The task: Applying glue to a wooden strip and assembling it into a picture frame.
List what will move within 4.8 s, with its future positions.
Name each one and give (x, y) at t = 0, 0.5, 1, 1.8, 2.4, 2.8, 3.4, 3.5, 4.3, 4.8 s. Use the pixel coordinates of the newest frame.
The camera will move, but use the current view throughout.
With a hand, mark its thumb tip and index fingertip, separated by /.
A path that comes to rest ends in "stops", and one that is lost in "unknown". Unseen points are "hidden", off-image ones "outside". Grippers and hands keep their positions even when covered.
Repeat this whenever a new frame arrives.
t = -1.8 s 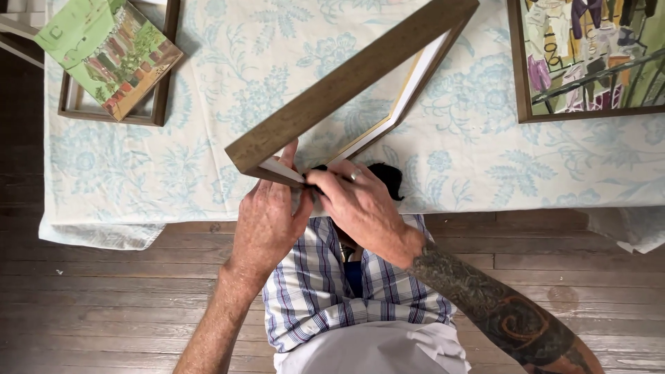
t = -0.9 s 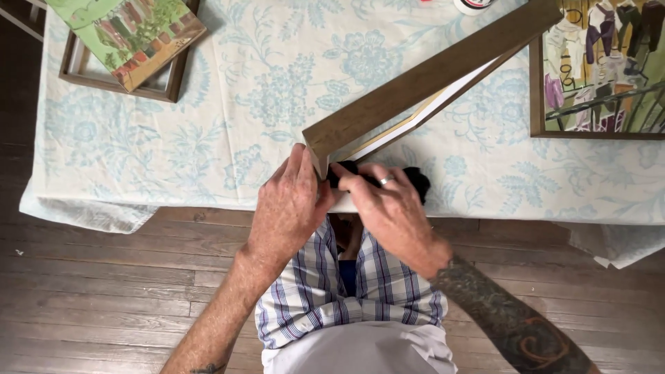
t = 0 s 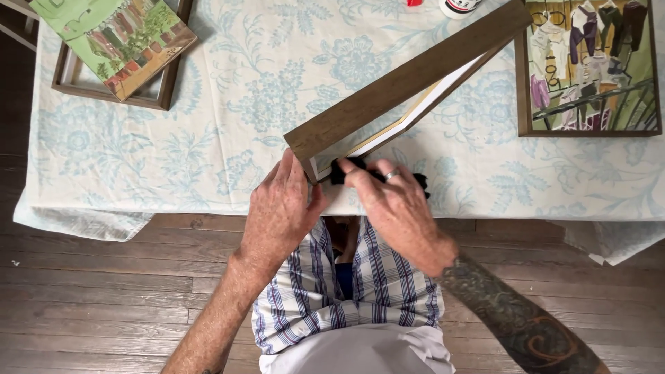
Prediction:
empty wooden picture frame with white inner edge: (400, 93) (408, 95) (413, 93) (399, 96) (366, 86) (387, 94) (384, 92) (390, 94) (387, 98) (420, 121)
black cloth: (376, 177) (395, 154) (392, 160) (450, 168) (476, 158) stops
left hand: (318, 188)/(303, 159) (314, 190)/(302, 158) (317, 187)/(305, 151) (314, 192)/(306, 161) (299, 180)/(294, 145) (302, 178)/(293, 149) (302, 177)/(294, 148) (302, 177)/(294, 150) (301, 180)/(295, 155) (310, 213)/(282, 161)
right hand: (365, 189)/(355, 188) (399, 162)/(394, 159) (380, 175)/(371, 171) (444, 157)/(446, 146) (386, 178)/(385, 159) (375, 179)/(370, 167) (388, 178)/(390, 161) (383, 176)/(386, 157) (392, 163)/(419, 151) (363, 159)/(393, 128)

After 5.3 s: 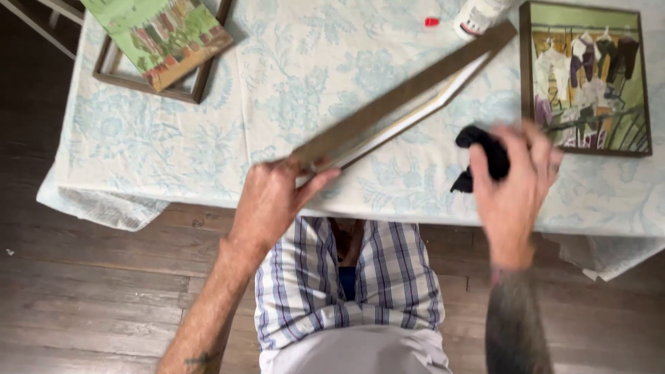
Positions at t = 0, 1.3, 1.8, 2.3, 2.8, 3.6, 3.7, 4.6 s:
empty wooden picture frame with white inner edge: (400, 109) (417, 105) (416, 104) (416, 102) (418, 101) (418, 101) (415, 104) (414, 104)
black cloth: (483, 159) (463, 148) (446, 157) (418, 168) (394, 179) (397, 173) (399, 175) (432, 155)
left hand: (339, 173)/(320, 162) (328, 168)/(316, 161) (329, 168)/(316, 149) (329, 171)/(317, 148) (318, 176)/(320, 138) (321, 176)/(318, 136) (321, 176)/(319, 139) (322, 175)/(312, 161)
right hand: (471, 146)/(480, 135) (418, 129)/(412, 118) (391, 144)/(384, 135) (361, 164)/(353, 153) (336, 178)/(325, 170) (337, 175)/(327, 170) (340, 175)/(329, 169) (433, 127)/(425, 112)

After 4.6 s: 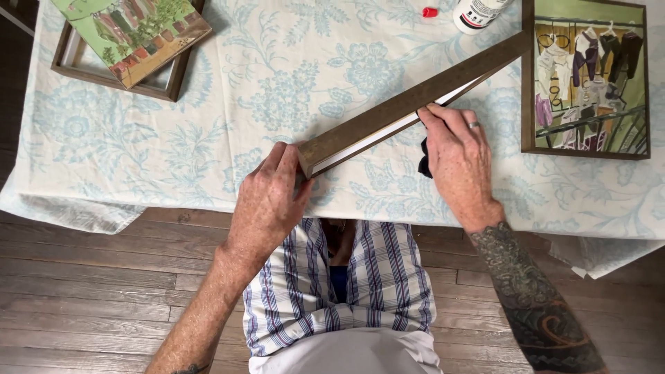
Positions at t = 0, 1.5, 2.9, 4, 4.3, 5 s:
empty wooden picture frame with white inner edge: (410, 106) (416, 104) (412, 106) (402, 105) (347, 74) (408, 133)
black cloth: (428, 159) (422, 192) (484, 178) stops
left hand: (312, 180)/(301, 166) (331, 172)/(317, 152) (319, 171)/(308, 173) (299, 175)/(297, 161) (247, 138)/(225, 104) (329, 193)/(317, 177)
right hand: (430, 128)/(421, 113) (366, 172)/(350, 158) (439, 122)/(448, 102) (468, 88)/(506, 32) (437, 125)/(474, 67) (406, 158)/(414, 153)

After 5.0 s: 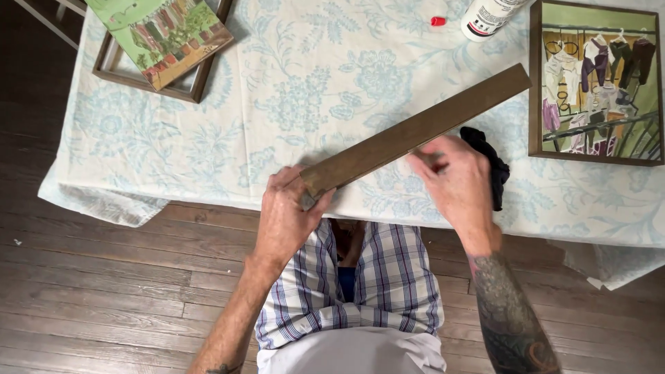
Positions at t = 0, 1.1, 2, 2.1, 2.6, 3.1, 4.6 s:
empty wooden picture frame with white inner edge: (414, 135) (441, 110) stops
black cloth: (490, 166) (430, 154) (428, 188) (428, 192) (417, 196) (411, 197) (417, 182)
left hand: (337, 190)/(326, 175) (349, 190)/(341, 182) (348, 194)/(339, 158) (347, 195)/(339, 155) (345, 196)/(340, 156) (342, 196)/(336, 162) (345, 196)/(339, 178)
right hand: (413, 159)/(420, 155) (422, 156)/(413, 148) (386, 178)/(378, 172) (380, 183)/(370, 175) (369, 195)/(357, 187) (365, 191)/(354, 188) (421, 152)/(413, 149)

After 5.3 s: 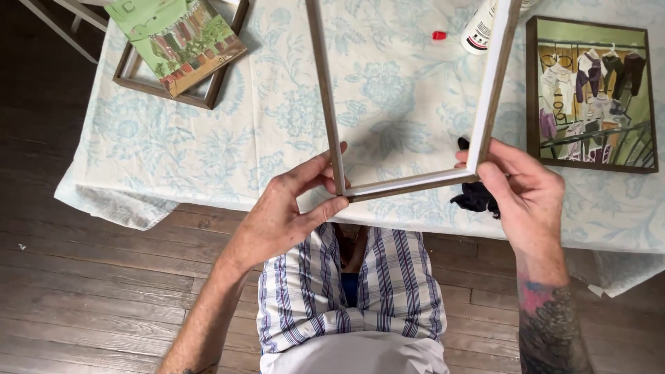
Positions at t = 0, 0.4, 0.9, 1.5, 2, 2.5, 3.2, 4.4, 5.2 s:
empty wooden picture frame with white inner edge: (410, 88) (422, 89) (432, 96) (433, 102) (442, 113) (440, 112) (457, 114) (481, 129) (461, 118)
left hand: (344, 205)/(346, 147) (348, 212)/(350, 148) (347, 218)/(351, 152) (345, 229)/(348, 158) (350, 238)/(353, 166) (348, 237)/(351, 164) (351, 239)/(353, 171) (359, 265)/(372, 192) (336, 251)/(339, 188)
right hand: (480, 166)/(478, 139) (494, 179)/(500, 148) (502, 191)/(508, 158) (485, 221)/(533, 185) (455, 223)/(473, 202) (455, 224)/(488, 208) (456, 214)/(475, 219) (390, 258)/(392, 235) (519, 228)/(522, 189)

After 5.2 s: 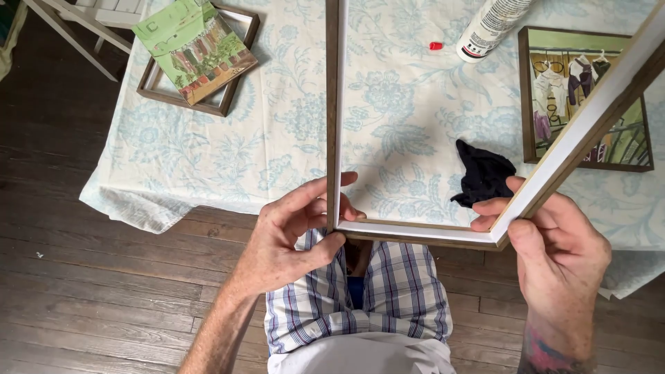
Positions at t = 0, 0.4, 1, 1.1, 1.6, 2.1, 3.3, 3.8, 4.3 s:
empty wooden picture frame with white inner edge: (452, 114) (451, 116) (433, 133) (426, 159) (426, 175) (410, 171) (426, 105) (442, 100) (437, 99)
black cloth: (483, 175) (483, 175) (483, 175) (483, 175) (483, 175) (483, 175) (468, 171) (436, 127) (460, 166)
left hand: (340, 239)/(342, 179) (343, 240)/(343, 172) (341, 237)/(344, 173) (342, 229)/(347, 174) (347, 232)/(353, 182) (335, 232)/(330, 180) (398, 152)/(401, 115) (417, 134)/(426, 90) (412, 134)/(424, 90)
right hand: (512, 216)/(513, 180) (513, 211)/(510, 174) (496, 232)/(490, 199) (486, 242)/(480, 209) (478, 249)/(471, 218) (472, 255)/(467, 222) (465, 166)/(469, 146) (434, 135)/(424, 115) (415, 151)/(412, 140)

